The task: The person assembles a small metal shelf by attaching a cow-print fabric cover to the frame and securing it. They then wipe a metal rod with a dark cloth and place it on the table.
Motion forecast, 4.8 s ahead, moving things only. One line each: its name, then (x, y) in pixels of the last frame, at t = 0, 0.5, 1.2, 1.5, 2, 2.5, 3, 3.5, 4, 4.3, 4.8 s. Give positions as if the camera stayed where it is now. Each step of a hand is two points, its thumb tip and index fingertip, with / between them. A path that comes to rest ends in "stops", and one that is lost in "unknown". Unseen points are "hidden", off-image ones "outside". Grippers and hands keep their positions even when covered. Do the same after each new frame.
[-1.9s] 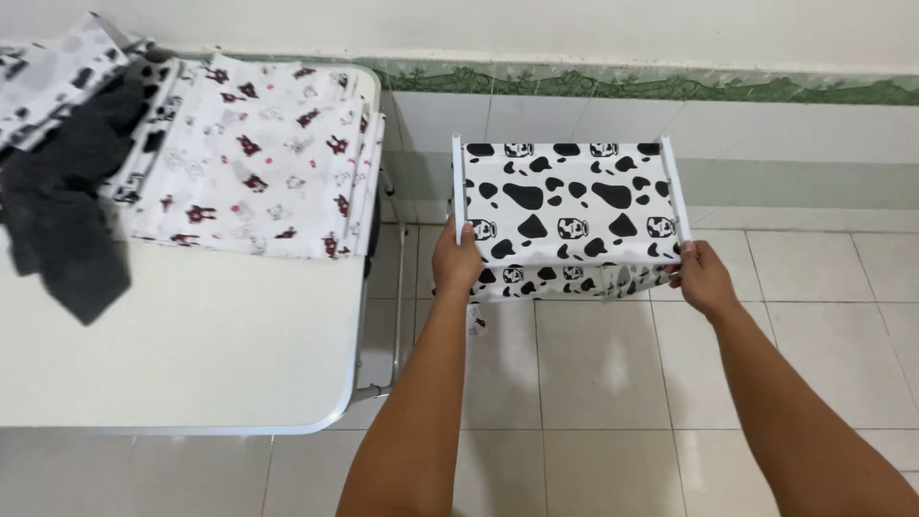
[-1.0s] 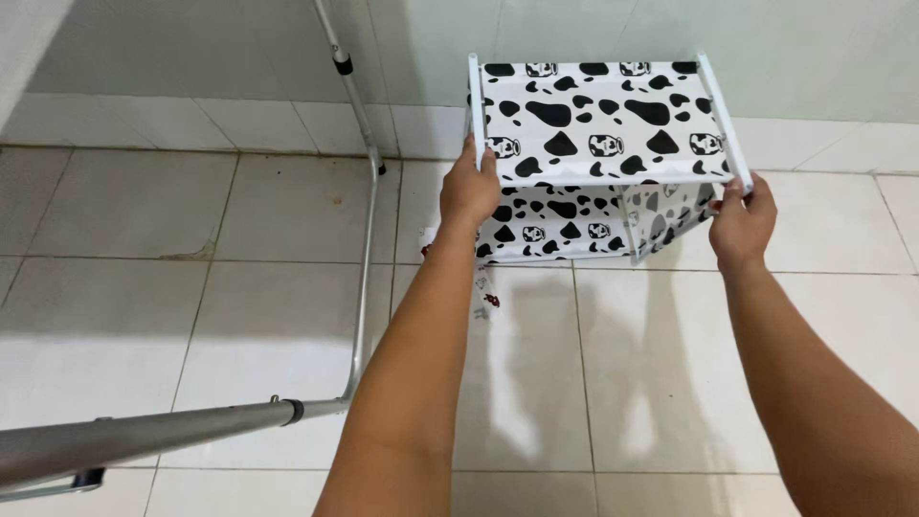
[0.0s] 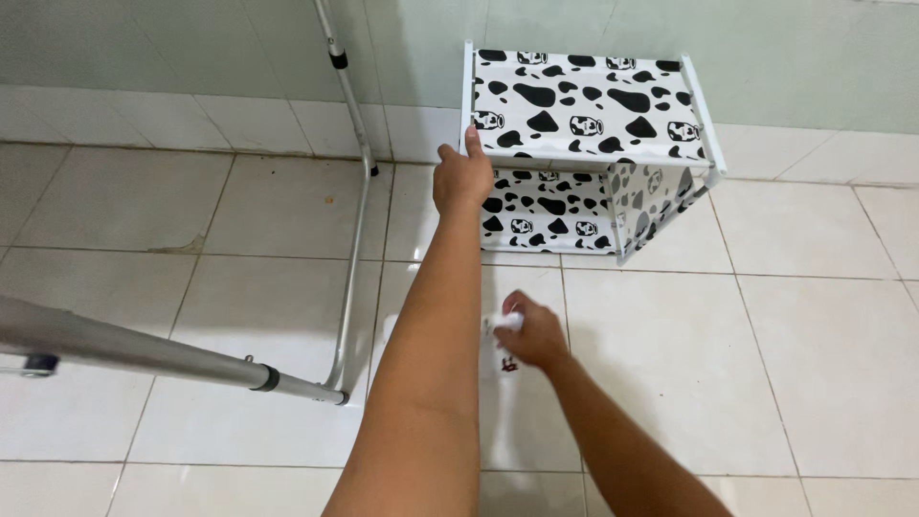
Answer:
small cow-print shelf: (586, 141) (591, 48) stops
white bear-print fabric sheet: (500, 348) (540, 233) outside outside outside outside outside stops
left hand: (470, 135)/(452, 156) (485, 163)/(471, 201) outside outside outside outside outside outside outside outside outside
right hand: (499, 330)/(508, 318) (584, 141)/(584, 155) outside outside outside outside outside outside outside outside outside

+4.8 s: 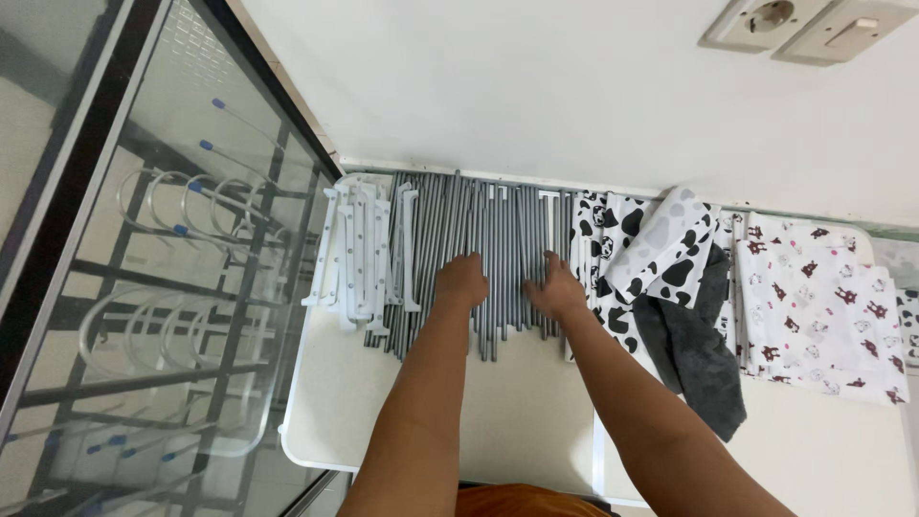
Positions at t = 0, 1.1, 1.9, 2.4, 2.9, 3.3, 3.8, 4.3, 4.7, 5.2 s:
dark gray cloth: (696, 352) (696, 352) (696, 352) (696, 352) (696, 352) (696, 352) (696, 352) (713, 314) (710, 342) (741, 304)
bunch of gray metal rods: hidden (570, 254) (568, 250) (560, 252) (581, 250) (628, 278) (661, 289) (652, 267) (700, 366) (700, 366)
gray metal rod: hidden hidden hidden hidden hidden hidden hidden (586, 242) (583, 246) (650, 233)
left hand: (481, 279)/(472, 268) (525, 265)/(521, 255) (552, 275)/(546, 268) (553, 273)/(551, 272) (559, 254)/(551, 258) (593, 288)/(597, 294) (606, 310)/(608, 311) (587, 289)/(578, 293) (582, 277)/(574, 285) (622, 265)/(626, 296)
right hand: (528, 282)/(550, 250) (566, 281)/(578, 264) (556, 276)/(576, 270) (551, 272)/(567, 281) (570, 258)/(569, 273) (598, 282)/(590, 287) (634, 291)/(644, 289) (710, 327)/(730, 323) (763, 311)/(729, 314) (797, 281)/(754, 284)

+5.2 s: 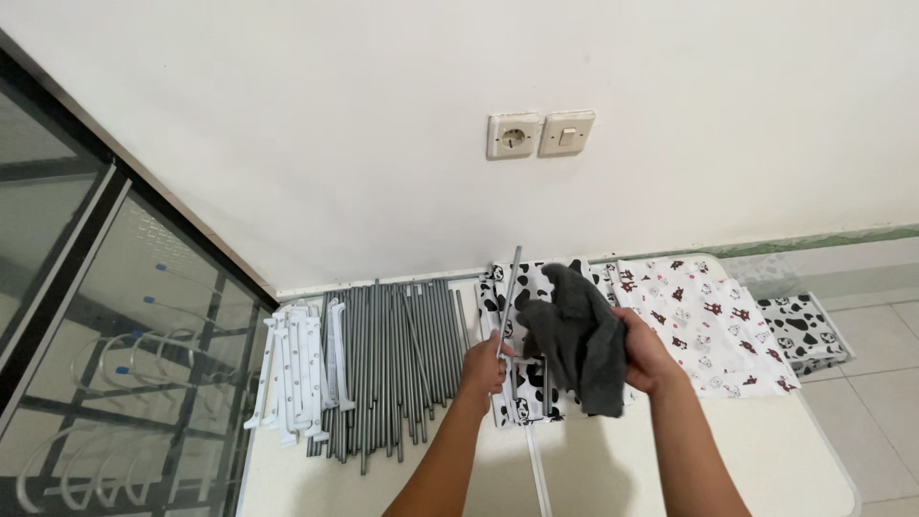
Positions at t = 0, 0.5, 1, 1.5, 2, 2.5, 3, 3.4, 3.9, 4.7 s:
dark gray cloth: (577, 336) (529, 279) (527, 286) (540, 277) (532, 296) (541, 290) (522, 310) (503, 348) (511, 376) (500, 312)
gray metal rod: (508, 302) (523, 330) (536, 318) (560, 258) (561, 268) (561, 289) (551, 287) (522, 290) (487, 294) (513, 288)
left hand: (496, 332)/(508, 356) (516, 341)/(513, 358) (536, 322)/(539, 345) (542, 313)/(544, 328) (539, 310)/(538, 332) (537, 334)/(548, 352) (536, 344)/(544, 363) (518, 355)/(510, 380) (495, 294)/(505, 298) (508, 319)/(506, 298)
right hand: (615, 309)/(590, 320) (577, 245)/(556, 251) (575, 254)/(545, 268) (572, 256)/(550, 269) (555, 275)/(557, 275) (570, 251)/(562, 257) (549, 273)/(540, 282) (529, 296)/(520, 312) (506, 309)/(500, 324) (526, 277)/(518, 282)

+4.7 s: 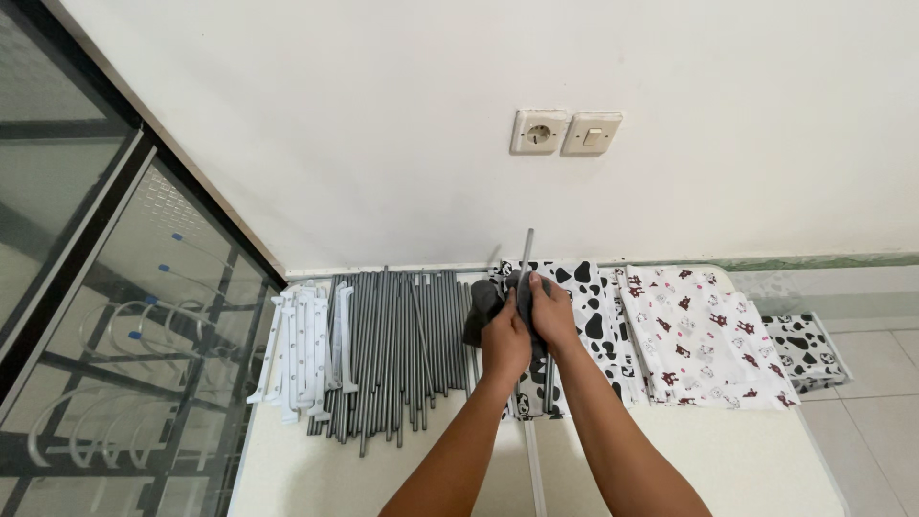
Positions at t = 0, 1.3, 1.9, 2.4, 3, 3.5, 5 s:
dark gray cloth: (505, 309) (553, 324) (637, 405) (640, 407) (636, 410) (636, 401) (579, 299)
gray metal rod: (521, 284) (577, 292) (590, 312) (594, 291) (577, 294) stops
gray metal rod: hidden hidden hidden hidden (543, 373) (531, 369) (592, 311)
left hand: (514, 316)/(513, 295) (559, 324)/(566, 344) (585, 339)/(583, 347) (568, 352)/(566, 344) (545, 382)/(534, 379) (529, 388)/(520, 389) (581, 323)/(588, 351)
right hand: (535, 274)/(526, 280) (580, 286)/(574, 294) (619, 351)/(624, 354) (571, 375)/(580, 351) (564, 377)/(581, 354) (567, 369)/(615, 350) (613, 251)/(596, 272)

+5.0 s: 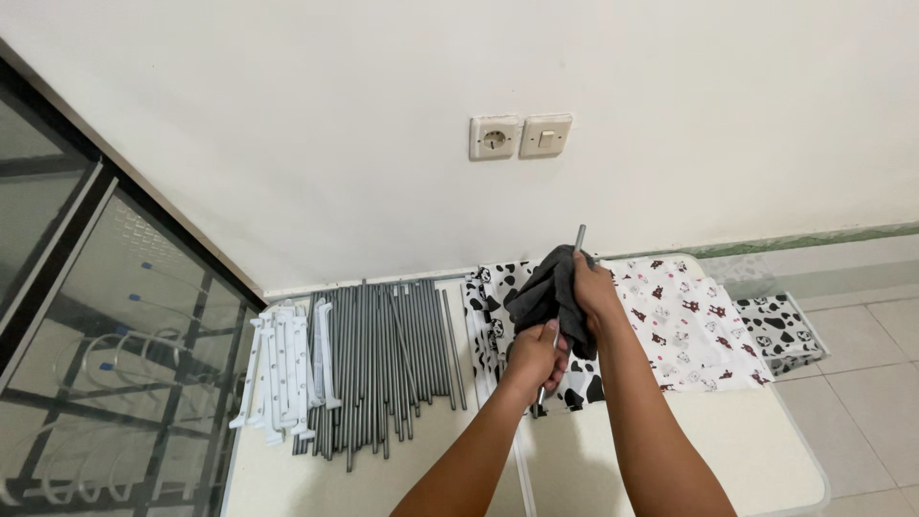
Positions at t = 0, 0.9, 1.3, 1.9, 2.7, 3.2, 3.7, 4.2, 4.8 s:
dark gray cloth: (551, 299) (553, 327) (544, 363) (550, 320) (526, 361) (553, 329) (518, 353) (530, 364) (529, 360)
gray metal rod: (563, 309) (555, 360) (544, 320) (557, 317) (550, 295) (552, 322) (539, 325) stops
left hand: (553, 320)/(561, 347) (554, 343)/(558, 368) (538, 332)/(542, 352) (531, 352)/(530, 382) (527, 332)/(529, 354) (535, 354)/(528, 381) (537, 346)/(538, 372) (513, 297)/(519, 311) (529, 296)/(535, 299)
right hand: (579, 251)/(566, 272) (566, 289)/(565, 304) (543, 305)/(541, 329) (572, 273)/(566, 287) (536, 304)/(531, 320) (565, 281)/(567, 298) (531, 312)/(539, 325) (526, 305)/(526, 320) (532, 307)/(526, 320)

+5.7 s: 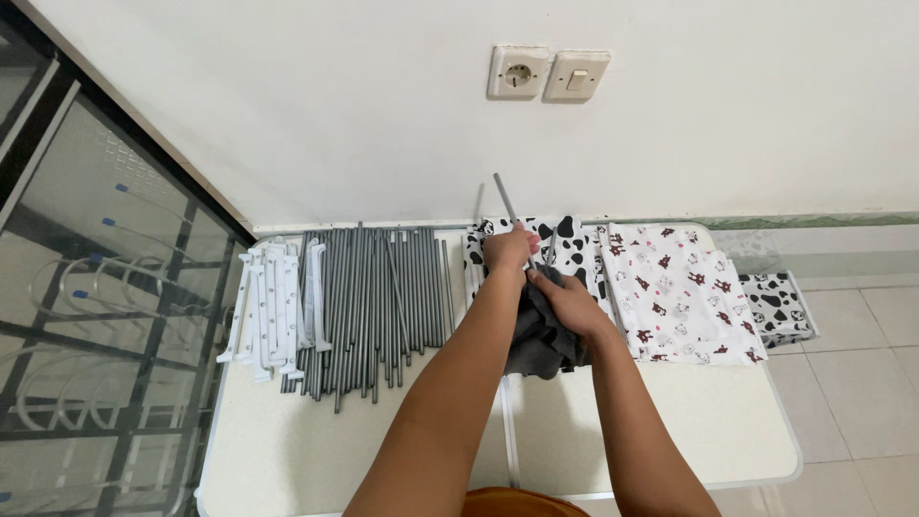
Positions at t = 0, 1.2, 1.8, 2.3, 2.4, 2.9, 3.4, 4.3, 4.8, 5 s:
dark gray cloth: (540, 330) (572, 260) (559, 248) (559, 252) (562, 250) (546, 258) (545, 271) (536, 303) stops
gray metal rod: (523, 244) (551, 319) (561, 310) (559, 306) (559, 302) (552, 275) (567, 265) (550, 268) stops
left hand: (519, 221)/(532, 232) (558, 308)/(571, 312) (572, 289)/(576, 307) (570, 284)/(575, 301) (564, 280)/(574, 303) (552, 264)/(557, 286) (550, 284)/(562, 314) (546, 288)/(540, 307) (540, 297)/(532, 309) (542, 295)/(533, 309)
right hand: (534, 274)/(532, 292) (617, 225)/(603, 229) (616, 219)/(588, 222) (607, 228)/(582, 234) (610, 228)/(587, 230) (578, 241)/(556, 262) (584, 237)/(567, 248) (558, 265)/(546, 275) (552, 272)/(542, 279) (551, 273)/(541, 280)

